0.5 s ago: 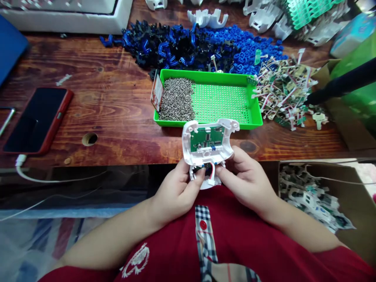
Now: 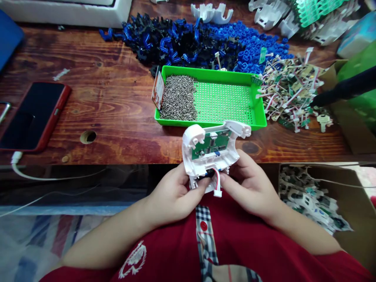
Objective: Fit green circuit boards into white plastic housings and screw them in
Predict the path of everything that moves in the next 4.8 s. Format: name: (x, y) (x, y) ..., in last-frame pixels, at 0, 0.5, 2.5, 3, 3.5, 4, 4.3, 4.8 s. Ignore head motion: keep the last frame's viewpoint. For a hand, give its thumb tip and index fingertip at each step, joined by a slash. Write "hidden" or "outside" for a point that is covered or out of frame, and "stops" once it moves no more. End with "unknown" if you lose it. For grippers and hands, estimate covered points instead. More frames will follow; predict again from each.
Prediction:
black electric screwdriver: (345, 89) (345, 89) outside outside (354, 60) hidden hidden hidden
left hand: (209, 183)/(214, 160) (209, 175)/(211, 155) (225, 170)/(219, 155) (220, 165)/(218, 154) (223, 170)/(221, 154) (221, 171)/(220, 155) stops

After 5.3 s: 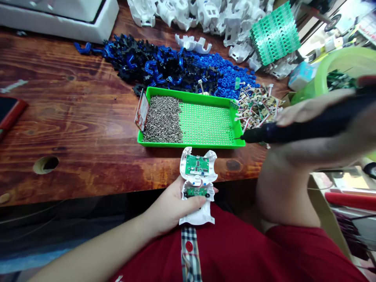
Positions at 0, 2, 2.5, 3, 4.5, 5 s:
black electric screwdriver: (314, 125) hidden hidden (323, 100) hidden hidden
left hand: (211, 199)/(210, 180) (212, 198)/(211, 174) (213, 196)/(209, 171) (211, 194)/(207, 174) stops

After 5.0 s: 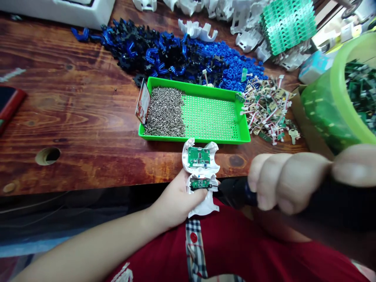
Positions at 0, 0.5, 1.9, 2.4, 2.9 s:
left hand: (213, 189)/(209, 168) (212, 189)/(209, 171) (211, 191)/(211, 170) (209, 193)/(210, 170) (213, 198)/(211, 173)

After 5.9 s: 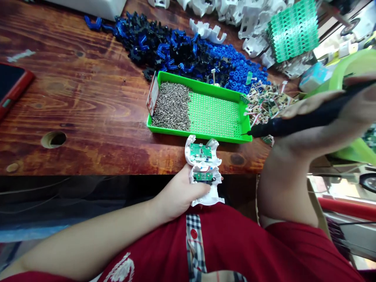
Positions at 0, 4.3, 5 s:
white plastic housing with green circuit boards: (203, 169) (207, 180) (208, 185)
black electric screwdriver: (314, 116) (332, 112) (332, 112)
left hand: (216, 189)/(215, 164) (216, 205)/(219, 186) (217, 210)/(219, 171)
right hand: (372, 88)/(355, 82) (255, 209)/(260, 211) (236, 199)/(221, 190)

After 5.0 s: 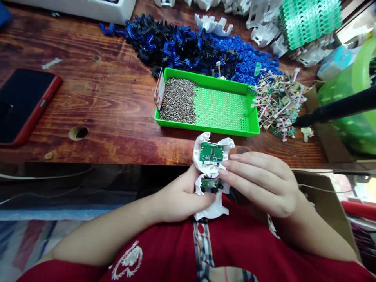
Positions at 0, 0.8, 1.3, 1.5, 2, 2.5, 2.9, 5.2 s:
white plastic housing with green circuit boards: (211, 174) (213, 167) (215, 166) (213, 165) (223, 174) (222, 172) (221, 169) hidden
left hand: (220, 197)/(223, 161) (218, 191)/(226, 170) (211, 192)/(217, 167) (208, 189)/(213, 166) (208, 193)/(221, 163) (208, 195)/(218, 171) (211, 195)/(221, 173) unknown
right hand: (238, 187)/(223, 177) (228, 180)/(220, 175) (228, 178)/(220, 175) (225, 177)/(219, 173) (225, 187)/(226, 160) (224, 184)/(225, 161) (221, 179)/(222, 160) unknown

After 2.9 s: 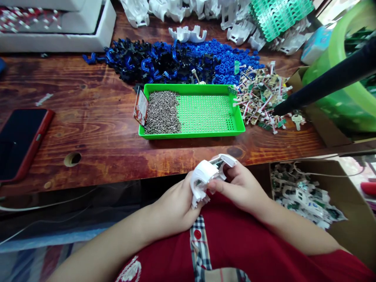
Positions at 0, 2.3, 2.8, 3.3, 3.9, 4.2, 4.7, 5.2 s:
white plastic housing: (187, 34) hidden outside (174, 160) (176, 189) (182, 185) (188, 179) (189, 178)
green circuit board: hidden hidden (307, 133) (240, 153) (236, 151) (255, 169) (191, 170) (189, 165)

